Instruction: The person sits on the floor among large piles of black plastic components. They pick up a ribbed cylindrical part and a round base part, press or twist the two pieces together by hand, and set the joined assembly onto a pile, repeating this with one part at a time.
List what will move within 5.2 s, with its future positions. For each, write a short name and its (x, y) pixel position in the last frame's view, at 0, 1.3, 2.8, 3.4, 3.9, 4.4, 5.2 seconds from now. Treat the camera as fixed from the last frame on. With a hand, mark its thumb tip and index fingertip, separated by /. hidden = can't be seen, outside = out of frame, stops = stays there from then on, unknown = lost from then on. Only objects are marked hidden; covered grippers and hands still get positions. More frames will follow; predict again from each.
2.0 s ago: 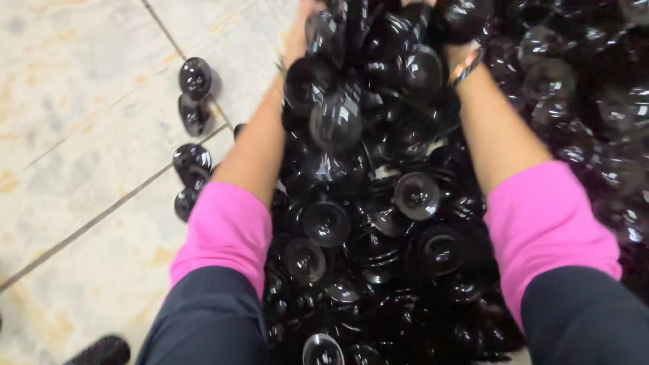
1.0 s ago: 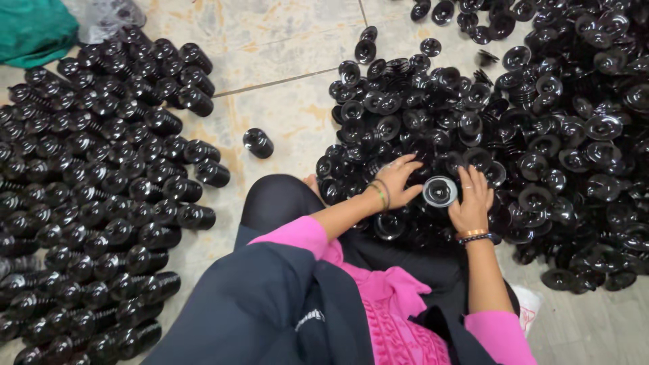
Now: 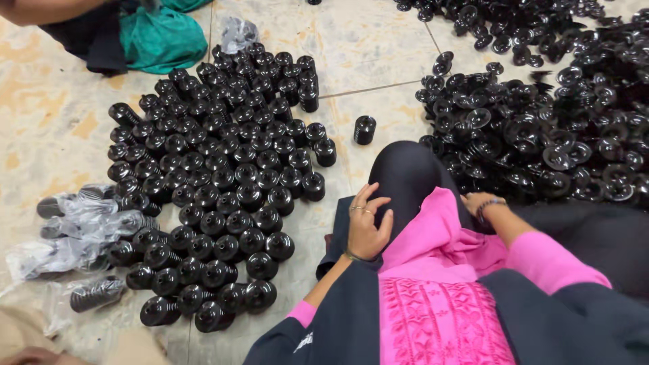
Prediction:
ribbed stack of black plastic discs: (364, 130) (341, 133) (266, 178) hidden hidden hidden hidden
left hand: (391, 212)/(388, 201) (353, 143)/(357, 127) (296, 183)/(297, 167) (436, 207)/(438, 189) (460, 251)/(449, 222) (445, 170)/(437, 165) (428, 146)/(428, 158)
right hand: (455, 197)/(466, 205) (440, 230)/(444, 235) (437, 228)/(446, 235) (456, 231)/(453, 228) (453, 225)/(461, 223) (472, 192)/(471, 187) (456, 188)/(462, 179)

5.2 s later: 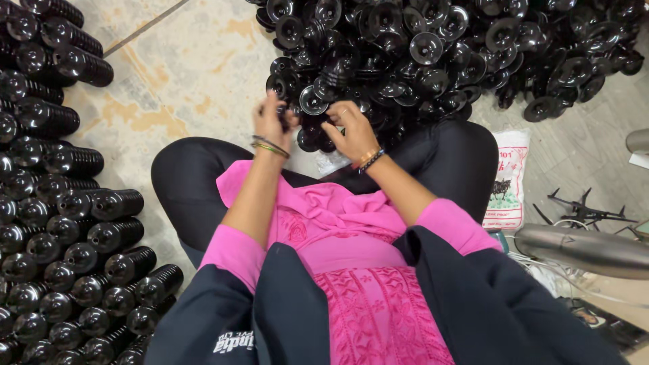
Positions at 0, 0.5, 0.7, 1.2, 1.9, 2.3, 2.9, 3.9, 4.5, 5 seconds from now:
ribbed stack of black plastic discs: (283, 114) (296, 129) (313, 127) (291, 121) (313, 128) (318, 126) (278, 116) (285, 111) (311, 123) (294, 111)
left hand: (272, 91)/(280, 104) (281, 98)/(298, 106) (299, 98)/(316, 105) (295, 101)/(288, 100) (310, 105)/(315, 110) (335, 135)/(325, 109) (277, 94)/(275, 99) (293, 96)/(282, 94) (321, 118)/(313, 107) (301, 96)/(291, 95)
right hand: (321, 138)/(325, 123) (334, 122)/(335, 106) (322, 132)/(319, 117) (337, 136)/(335, 127) (327, 131)/(318, 115) (335, 126)/(329, 124) (330, 133)/(324, 129) (316, 141)/(307, 133) (334, 120)/(330, 117) (337, 76)/(319, 58)

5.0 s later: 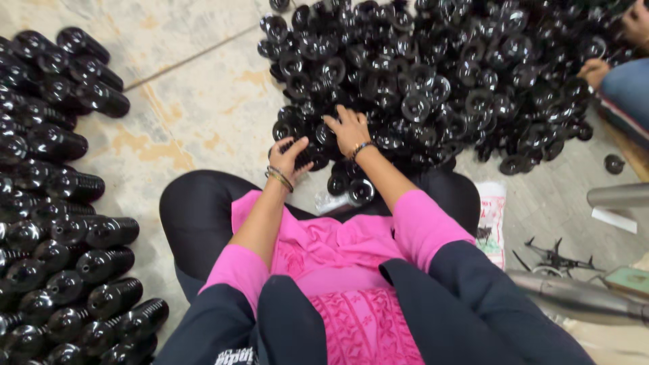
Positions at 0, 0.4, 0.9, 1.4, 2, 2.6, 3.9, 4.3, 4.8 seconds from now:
ribbed stack of black plastic discs: (297, 153) (320, 157) (311, 155) (300, 153) (320, 156) (156, 136) (152, 156) stops
ribbed stack of black plastic discs: hidden hidden hidden hidden hidden hidden (289, 154) (296, 161) (312, 174)
left hand: (306, 140)/(295, 138) (321, 148)/(315, 143) (324, 156)/(311, 140) (306, 143)/(296, 138) (329, 166)/(315, 141) (197, 152)/(165, 127) (296, 163)/(277, 150) (305, 172)/(292, 158) (318, 172)/(312, 160)
right hand: (339, 125)/(325, 109) (333, 159)/(337, 139) (356, 143)/(354, 140) (351, 150)/(347, 144) (348, 149)/(344, 146) (338, 169)/(337, 152) (364, 111)/(361, 102) (379, 159)/(380, 155) (354, 177)/(356, 166)

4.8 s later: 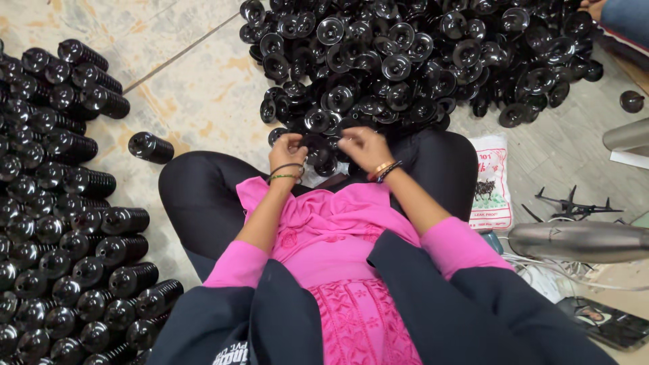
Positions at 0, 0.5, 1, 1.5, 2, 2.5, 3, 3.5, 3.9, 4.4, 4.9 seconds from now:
ribbed stack of black plastic discs: (301, 148) (277, 140) (280, 138) (312, 155) (294, 143) (306, 148) (303, 145) (306, 144) (302, 138) (282, 130) (277, 132)
left hand: (307, 145)/(300, 134) (256, 124)/(271, 129) (267, 117)/(278, 128) (305, 131)/(314, 138) (299, 127)/(294, 124) (304, 131)/(306, 131) (310, 136)/(304, 129) (308, 132)/(305, 128) (308, 132)/(297, 121) (284, 119)/(272, 119) (280, 118)/(267, 120)
right hand: (341, 144)/(343, 133) (308, 150)/(305, 131) (299, 131)/(301, 122) (324, 158)/(319, 146) (365, 138)/(378, 126) (320, 149)/(323, 137) (338, 136)/(337, 124) (324, 139)/(324, 128) (326, 143)/(326, 142) (334, 150)/(336, 143) (307, 157)/(301, 149)

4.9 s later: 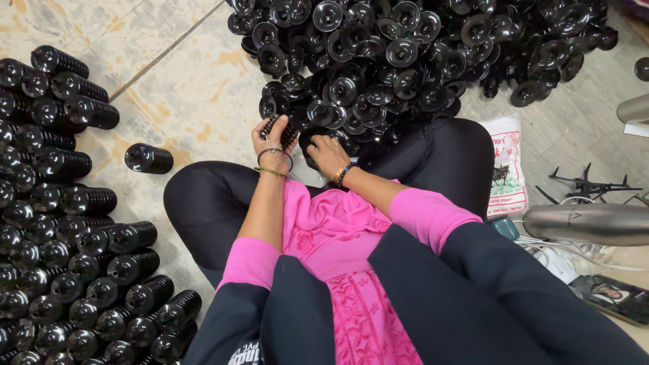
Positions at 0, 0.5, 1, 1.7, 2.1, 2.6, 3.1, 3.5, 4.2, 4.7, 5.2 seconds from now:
ribbed stack of black plastic discs: (281, 132) (282, 131) (308, 142) (307, 139) (312, 136) (274, 126) (273, 129) (276, 126) (258, 127) (215, 117) (195, 126)
crumpled clear plastic wrapper: hidden hidden (329, 101) (347, 118) (345, 112) (376, 87) (324, 162) hidden hidden hidden hidden
left hand: (283, 118)/(269, 119) (284, 118)/(271, 120) (308, 127)/(304, 124) (309, 127)/(305, 121) (323, 137)/(311, 122) (273, 115)/(262, 115) (271, 116)/(259, 118) (276, 114)/(262, 115) (249, 112)/(242, 116) (194, 108)/(194, 112) (176, 119)/(175, 123)
right hand: (313, 155)/(307, 147) (316, 163)/(307, 152) (345, 109)/(349, 96) (347, 115)/(350, 98) (341, 125)/(334, 121) (376, 94)/(378, 93) (325, 184)/(328, 171) (324, 189)/(342, 177) (322, 191)/(341, 184) (325, 189)/(338, 178) (229, 132)/(228, 125)

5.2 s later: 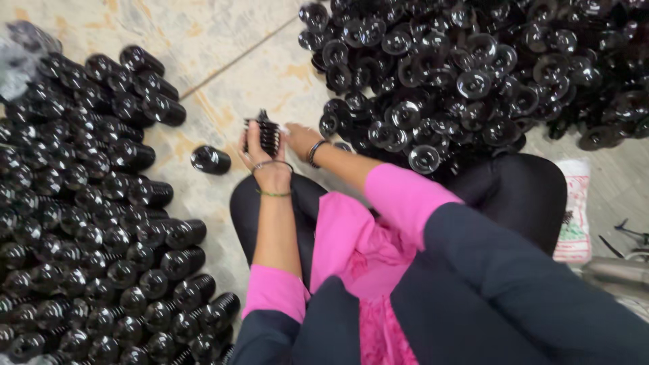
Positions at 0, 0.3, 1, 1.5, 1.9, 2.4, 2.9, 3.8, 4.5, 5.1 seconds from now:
ribbed stack of black plastic discs: (264, 136) (270, 131) (287, 140) (332, 157) (362, 165) (372, 167) (374, 166) (380, 163) (356, 162) (373, 163)
left hand: (249, 129)/(245, 131) (256, 120)/(255, 123) (275, 130)/(270, 130) (333, 142)/(326, 139) (372, 159)/(360, 150) (353, 149)/(363, 150) (358, 149)/(365, 151) (361, 150)/(363, 148) (352, 147)/(347, 144) (367, 155)/(361, 143)
right hand: (289, 143)/(288, 136) (311, 171)/(310, 169) (362, 207)/(373, 204) (370, 153)/(369, 151) (393, 172)/(386, 161) (392, 164)/(388, 154) (390, 167)/(389, 153) (378, 179)/(390, 150) (395, 152)/(392, 142) (394, 156)/(390, 150)

